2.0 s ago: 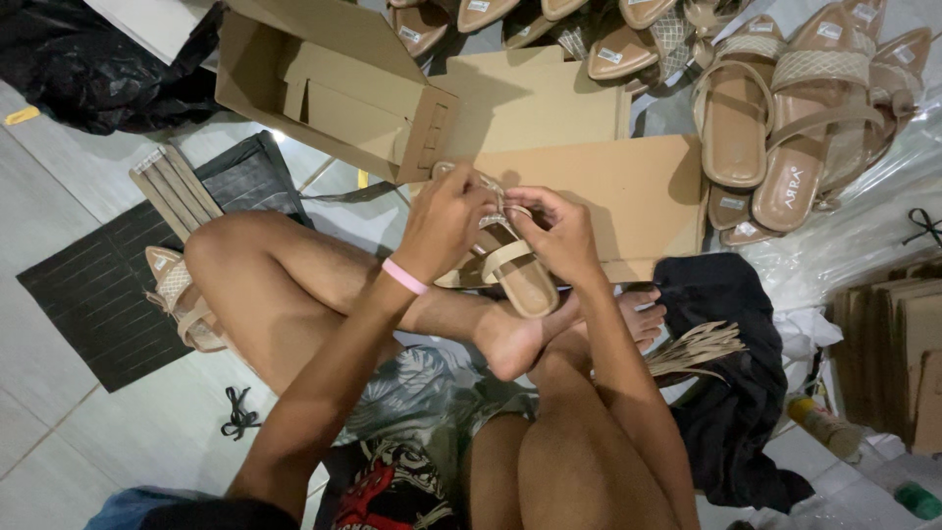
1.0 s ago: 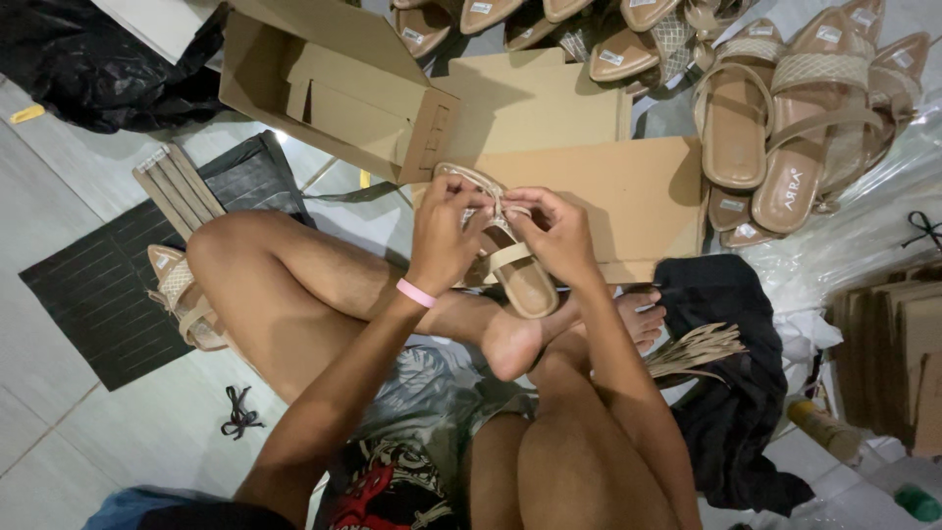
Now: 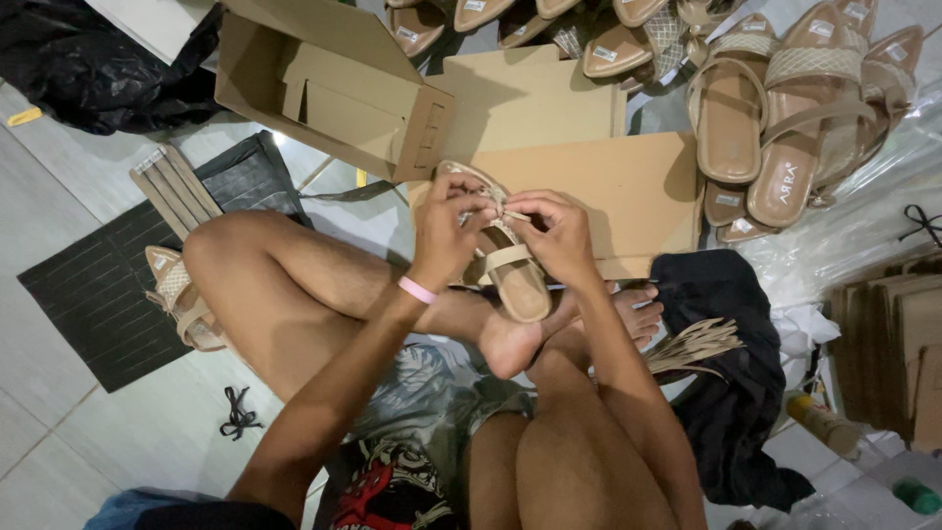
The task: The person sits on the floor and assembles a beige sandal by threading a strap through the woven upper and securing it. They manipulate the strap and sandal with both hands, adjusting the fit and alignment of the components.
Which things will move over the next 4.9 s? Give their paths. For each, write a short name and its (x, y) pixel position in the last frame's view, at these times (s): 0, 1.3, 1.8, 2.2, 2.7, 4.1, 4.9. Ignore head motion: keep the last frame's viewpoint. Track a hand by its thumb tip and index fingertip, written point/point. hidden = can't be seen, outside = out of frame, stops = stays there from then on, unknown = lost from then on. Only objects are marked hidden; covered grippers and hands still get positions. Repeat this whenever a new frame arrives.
left hand: (499, 208)/(498, 195) (495, 215)/(496, 203) (475, 221)/(489, 209) (483, 210)/(489, 202) (479, 211)/(493, 202) (494, 210)/(493, 201) (487, 236)/(479, 188)
right hand: (508, 219)/(509, 206) (515, 221)/(507, 207) (514, 214)/(508, 205) (510, 224)/(503, 209) (513, 220)/(514, 205) (505, 221)/(511, 214) (520, 221)/(527, 216)

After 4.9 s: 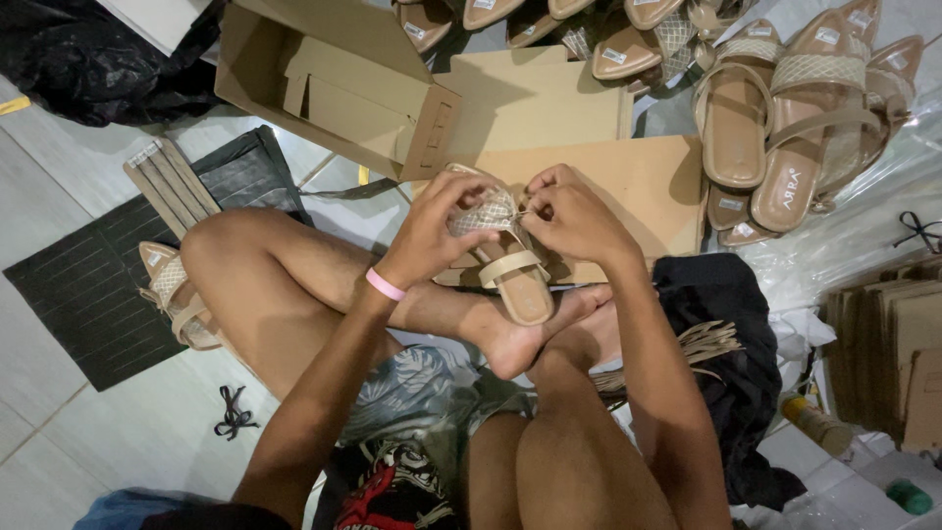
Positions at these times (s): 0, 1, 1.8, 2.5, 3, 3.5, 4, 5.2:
beige sandal with woven upper: (499, 247) (501, 247) (501, 247) (499, 246) (501, 245) (495, 250) (496, 226) (489, 234)
left hand: (496, 237)/(489, 186) (485, 220)/(499, 209) (503, 199)/(497, 192) (484, 217)/(486, 198) (503, 222)/(508, 192) (503, 233)/(504, 214) (504, 218)/(518, 185) (482, 201)/(480, 189)
right hand: (527, 221)/(534, 215) (539, 217)/(539, 216) (526, 226)/(535, 213) (531, 229)/(524, 208) (516, 217)/(512, 218) (523, 218)/(526, 233) (533, 185)/(529, 205) (513, 222)/(515, 204)

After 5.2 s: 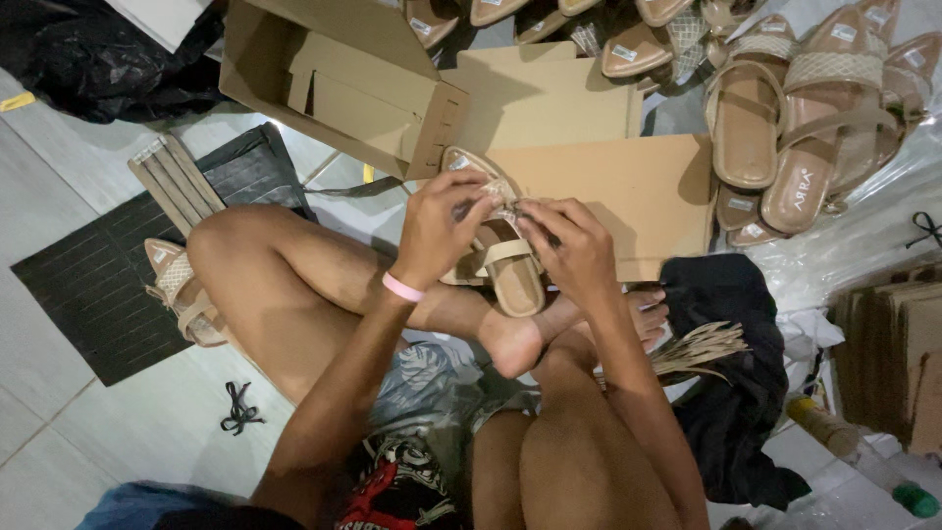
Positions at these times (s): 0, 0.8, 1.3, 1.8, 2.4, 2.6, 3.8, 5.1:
beige sandal with woven upper: (499, 236) (495, 244) (493, 250) (496, 250) (497, 250) (496, 249) (495, 251) (492, 257)
thin beige lace strap: (509, 208) (501, 207) (499, 219) (506, 215) (505, 223) (506, 226) (499, 220) (494, 227)
left hand: (492, 202)/(490, 189) (500, 196)/(498, 187) (491, 202)/(491, 196) (495, 208)/(490, 185) (478, 223)/(478, 208) (470, 225)/(478, 211) (483, 214)/(495, 199) (476, 204)/(480, 202)
right hand: (524, 224)/(525, 206) (514, 218)/(518, 215) (514, 238)/(516, 241) (531, 217)/(534, 217) (523, 229)/(526, 222) (520, 235)/(523, 221) (513, 239)/(515, 223) (498, 243)/(502, 251)

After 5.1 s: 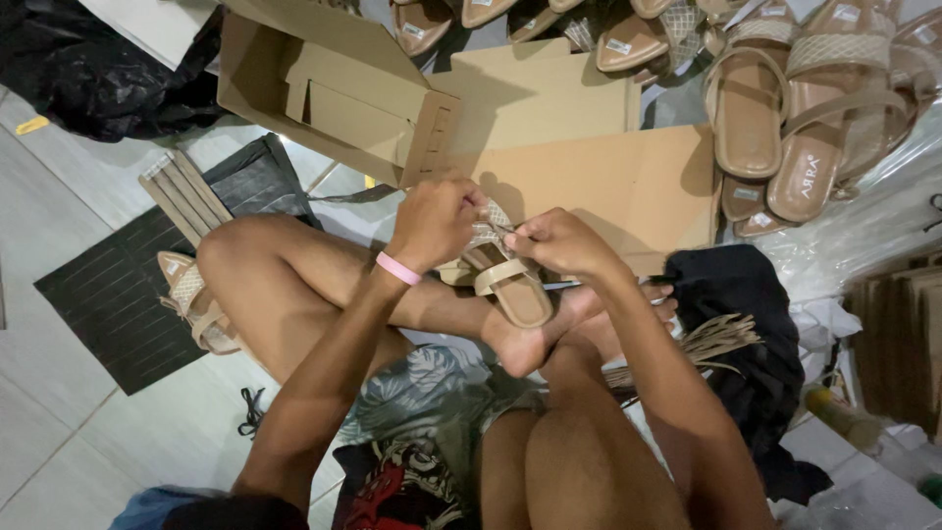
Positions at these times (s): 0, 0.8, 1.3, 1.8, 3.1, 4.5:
beige sandal with woven upper: (496, 256) (492, 259) (494, 256) (509, 214) (515, 197) (510, 223)
thin beige lace strap: (497, 225) (499, 226) (506, 226) (543, 221) (541, 182) (535, 208)
left hand: (478, 203)/(481, 201) (484, 222)/(481, 204) (481, 240)/(472, 191) (506, 221)/(540, 174) (505, 174)/(503, 156) (522, 213)/(527, 195)
right hand: (502, 242)/(506, 250) (513, 248)/(513, 236) (521, 230)/(511, 208) (555, 218)/(553, 211) (552, 185)/(544, 161) (540, 193)/(538, 206)

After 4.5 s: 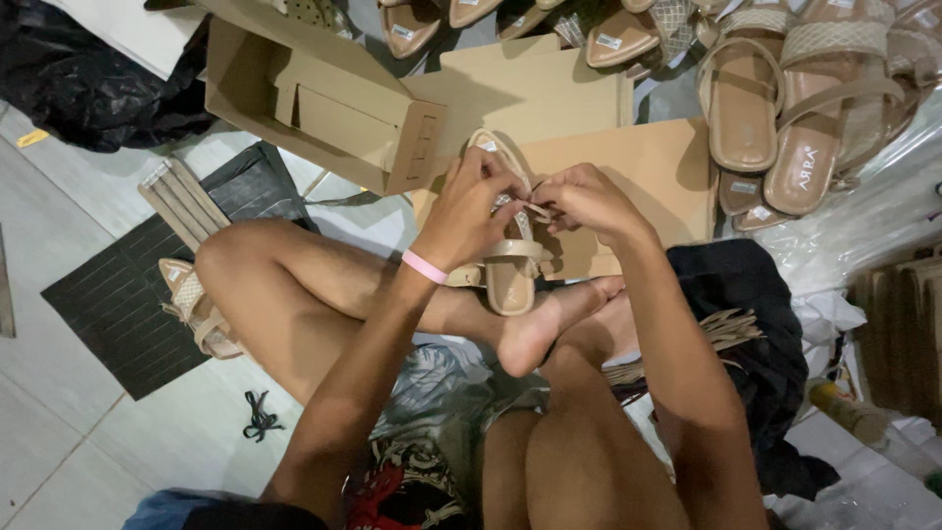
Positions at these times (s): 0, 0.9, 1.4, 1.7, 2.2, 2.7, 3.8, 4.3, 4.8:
beige sandal with woven upper: (505, 224) (506, 227) (505, 228) (505, 229) (508, 231) (506, 230) (505, 244) (492, 251) (497, 250)
thin beige lace strap: (530, 208) (523, 204) (523, 204) (523, 206) (524, 204) (514, 204) (500, 221) (494, 234) (516, 234)
left hand: (517, 213)/(521, 195) (495, 192)/(489, 180) (506, 206)/(506, 191) (503, 207)/(499, 194) (495, 190)/(499, 180) (497, 209)/(496, 197) (489, 235)/(482, 216) (479, 255)/(465, 209) (478, 252)/(465, 210)
right hand: (535, 192)/(534, 205) (542, 216)/(546, 201) (542, 205)/(545, 207) (542, 205)/(542, 208) (553, 202)/(546, 201) (530, 219)/(533, 205) (514, 221)/(515, 216) (512, 241)/(515, 240) (535, 228)/(522, 236)

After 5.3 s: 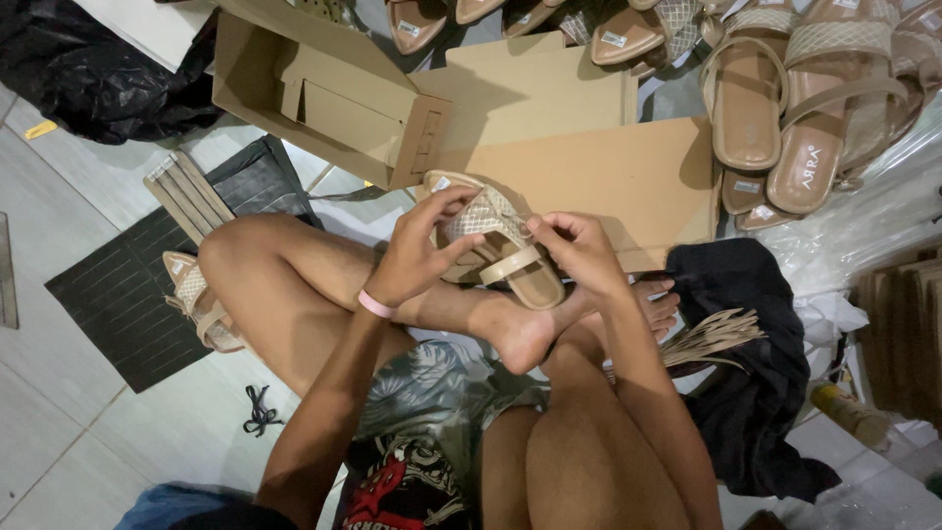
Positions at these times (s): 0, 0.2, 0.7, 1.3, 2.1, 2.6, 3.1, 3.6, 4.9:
thin beige lace strap: (515, 222) (507, 215) (504, 218) (500, 212) (489, 213) (487, 208) (500, 201) (482, 202) (497, 213)
left hand: (481, 240)/(473, 192) (476, 207)/(478, 196) (455, 242)/(471, 228) (484, 225)/(485, 213) (470, 228)/(474, 217) (466, 234)/(468, 224) (467, 201)/(462, 188) (469, 211)/(469, 202) (468, 214)/(475, 199)
right hand: (532, 221)/(525, 231) (530, 219)/(530, 224) (529, 217)/(535, 222) (525, 218)/(530, 201) (501, 219)/(502, 205) (498, 220)/(500, 211) (517, 241)/(514, 202) (494, 218)/(494, 201) (522, 219)/(523, 218)

